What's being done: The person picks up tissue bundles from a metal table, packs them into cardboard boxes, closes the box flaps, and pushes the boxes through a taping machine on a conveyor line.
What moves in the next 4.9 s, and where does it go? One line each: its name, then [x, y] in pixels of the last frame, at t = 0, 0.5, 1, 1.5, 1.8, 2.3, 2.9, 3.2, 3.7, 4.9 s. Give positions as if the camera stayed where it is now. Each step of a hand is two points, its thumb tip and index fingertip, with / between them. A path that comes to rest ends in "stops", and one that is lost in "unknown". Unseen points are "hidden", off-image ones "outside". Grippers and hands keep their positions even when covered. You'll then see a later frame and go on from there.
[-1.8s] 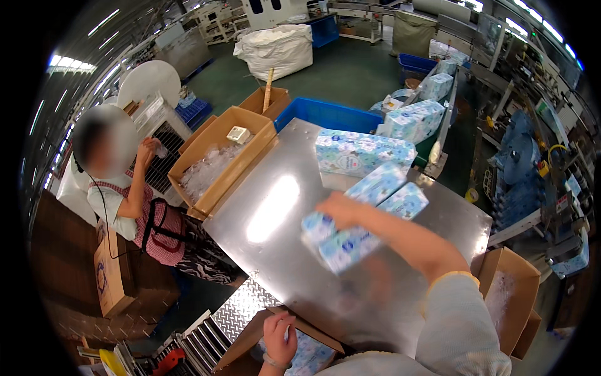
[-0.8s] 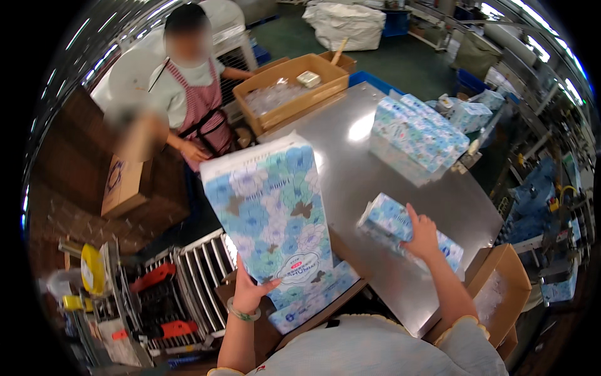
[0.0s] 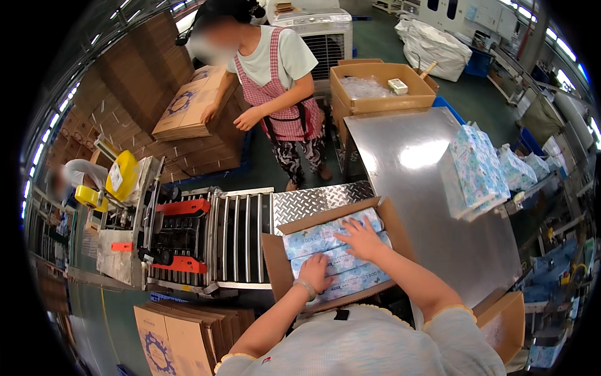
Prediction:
brown cardboard box: [336, 258] [336, 258] [308, 259] [252, 254] [256, 246] [249, 258] [197, 230] [179, 229] [156, 241] [156, 241]
left hand: [332, 282]/[326, 257] [312, 266]/[302, 252] [254, 276]/[248, 270] [234, 300]/[238, 276] [244, 254]/[228, 225] [258, 272]/[244, 256] [207, 235]/[199, 224] [183, 229]/[179, 223] [217, 333]/[206, 323] outside
right hand: [348, 250]/[334, 232] [366, 239]/[365, 220] [367, 258]/[367, 252] [268, 271]/[272, 244] [294, 257]/[310, 234] [296, 264]/[296, 272] [235, 222]/[243, 224] [209, 216]/[221, 221] [115, 306]/[117, 321] outside

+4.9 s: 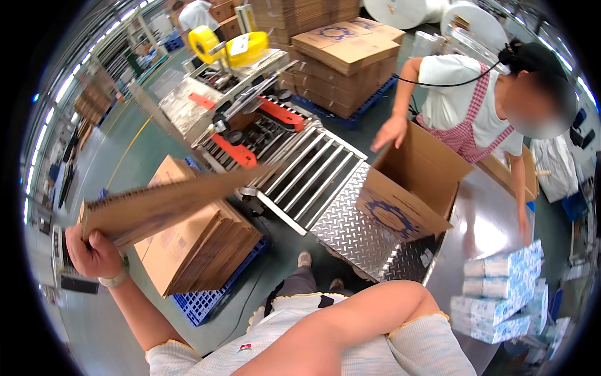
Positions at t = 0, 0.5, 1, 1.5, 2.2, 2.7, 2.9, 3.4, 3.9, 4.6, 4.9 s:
brown cardboard box: [169, 205] [259, 213] [362, 227] [360, 243] [390, 274] [405, 268] [389, 264] [353, 241] [389, 262] [410, 271] [406, 269]
left hand: [92, 224]/[86, 223] [215, 196]/[186, 163] [322, 180]/[320, 162] [327, 190]/[330, 171] [345, 298]/[369, 275] [372, 300]/[389, 266] [357, 257]/[368, 227] [284, 196]/[288, 210] [339, 238]/[342, 226] [325, 242]/[329, 252] [328, 232]/[332, 237]
right hand: outside [379, 302]/[411, 256] [396, 264]/[404, 260] [381, 291]/[378, 291] [399, 304]/[398, 288] [399, 278]/[399, 257] [434, 239]/[430, 237] [346, 252]/[346, 243] [381, 283]/[392, 263] [470, 299]/[470, 293] [466, 295]/[468, 289]

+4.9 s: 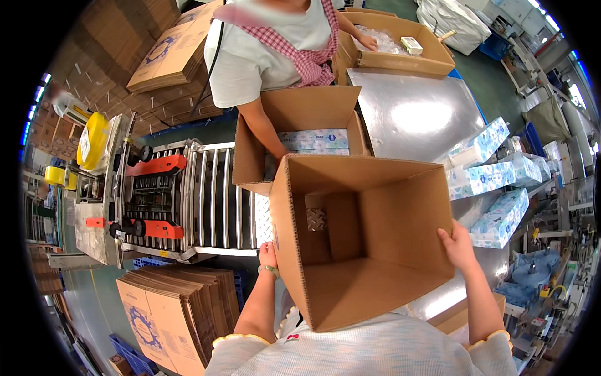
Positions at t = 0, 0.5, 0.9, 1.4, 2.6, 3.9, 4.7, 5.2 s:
brown cardboard box: [359, 240] [324, 235] [333, 233] [328, 242] stops
blue floral tissue bundle: [481, 179] [481, 179] [481, 179] [455, 176] hidden [357, 265] stops
blue floral tissue bundle: [500, 218] [500, 218] [500, 218] [502, 223] [338, 252] [460, 246] [460, 246] hidden
blue floral tissue bundle: hidden hidden hidden hidden [550, 186] [509, 182] [506, 215] [355, 251]
blue floral tissue bundle: hidden hidden hidden hidden hidden [536, 172] [497, 187] [470, 221]
left hand: [271, 239]/[278, 240] [276, 238]/[271, 226] [243, 239]/[227, 229] [456, 205]/[467, 183] [318, 266]/[327, 250] [428, 209]/[439, 192] [434, 221]/[459, 206] [324, 269]/[326, 241]
right hand: [439, 230]/[438, 221] [385, 234]/[390, 228] [411, 221]/[424, 210] [492, 228]/[513, 229] [364, 268]/[376, 243] [446, 189]/[452, 162] [474, 196]/[476, 194] [461, 233]/[485, 205]

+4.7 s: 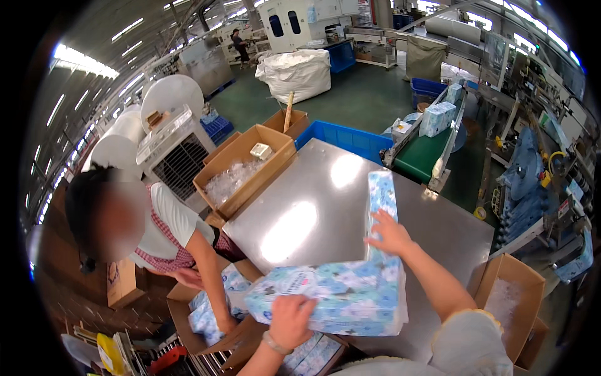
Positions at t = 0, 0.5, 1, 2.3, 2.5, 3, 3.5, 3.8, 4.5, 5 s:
blue floral tissue bundle: [324, 296] [277, 367] outside [300, 349] [300, 349] [300, 349] [300, 349] [300, 349] hidden hidden
blue floral tissue bundle: [382, 211] [370, 273] [279, 350] [287, 335] [287, 335] [287, 335] [287, 335] [287, 335] hidden hidden
small plastic-wrapped packet: hidden hidden hidden hidden hidden [345, 352] [299, 336] hidden hidden hidden
blue floral tissue bundle: hidden hidden hidden [373, 183] [373, 183] [373, 183] [373, 183] [373, 183] [367, 192] [333, 268]
blue floral tissue bundle: [438, 118] [438, 118] [438, 118] [438, 118] [438, 118] [438, 118] [438, 118] [438, 118] [386, 220] [397, 250]
left hand: [310, 319]/[312, 300] outside/[272, 365] [326, 373]/[317, 356] [303, 352]/[300, 343] [295, 351]/[292, 344] [334, 366]/[335, 361] [276, 362]/[276, 361] [286, 367]/[280, 363] [296, 343]/[292, 334] [341, 285]/[323, 262]
right hand: [369, 241]/[374, 234] [372, 288]/[363, 256] [283, 356]/[259, 367] [474, 348]/[476, 348] [485, 345]/[483, 348] [355, 338]/[351, 342] [302, 335]/[305, 336] [296, 317]/[299, 314] [342, 224]/[335, 212] [375, 271]/[384, 262]

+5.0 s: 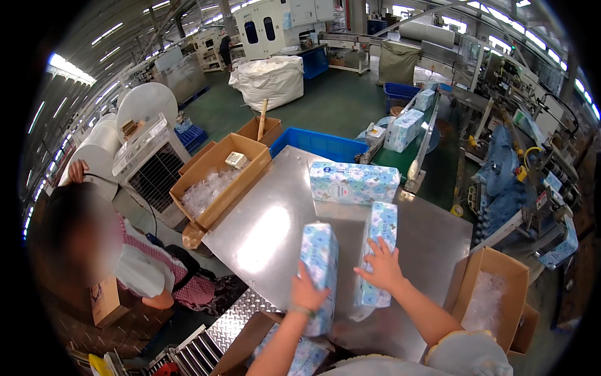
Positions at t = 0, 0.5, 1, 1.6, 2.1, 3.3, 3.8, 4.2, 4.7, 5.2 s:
brown cardboard box: [277, 350] [277, 350] [277, 350] [277, 350] [275, 372] outside outside outside outside outside
blue floral tissue bundle: [318, 274] [228, 352] [259, 364] [278, 370] [275, 373] hidden hidden hidden hidden hidden
blue floral tissue bundle: [379, 252] [379, 295] outside [261, 352] [254, 360] hidden hidden hidden hidden hidden
left hand: [326, 290]/[306, 269] outside/[224, 348] [292, 375]/[280, 359] [273, 373]/[247, 366] outside outside outside outside outside outside
right hand: [359, 274]/[367, 265] [370, 300]/[370, 267] outside [284, 350]/[273, 329] [313, 331]/[313, 323] outside outside [187, 373]/[194, 371] outside outside

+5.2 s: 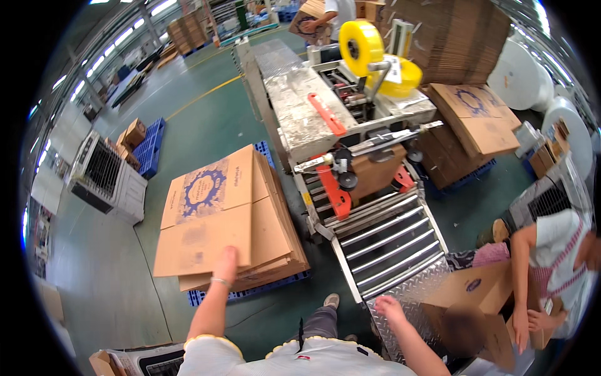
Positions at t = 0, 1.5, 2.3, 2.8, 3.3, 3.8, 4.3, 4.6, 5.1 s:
brown cardboard box: [207, 214] [414, 358] [430, 366] [435, 369] [396, 317] [434, 365] [422, 348] [409, 338] [448, 372]
left hand: [235, 260]/[238, 249] [421, 325]/[431, 312] outside/[411, 366] outside [348, 249]/[349, 252] [425, 325]/[420, 328] [397, 321]/[401, 315] [385, 298]/[388, 282] [443, 362]/[458, 358]
right hand: [379, 302]/[377, 301] outside outside outside/[446, 374] [417, 351]/[415, 352] [405, 360]/[411, 348] outside outside outside

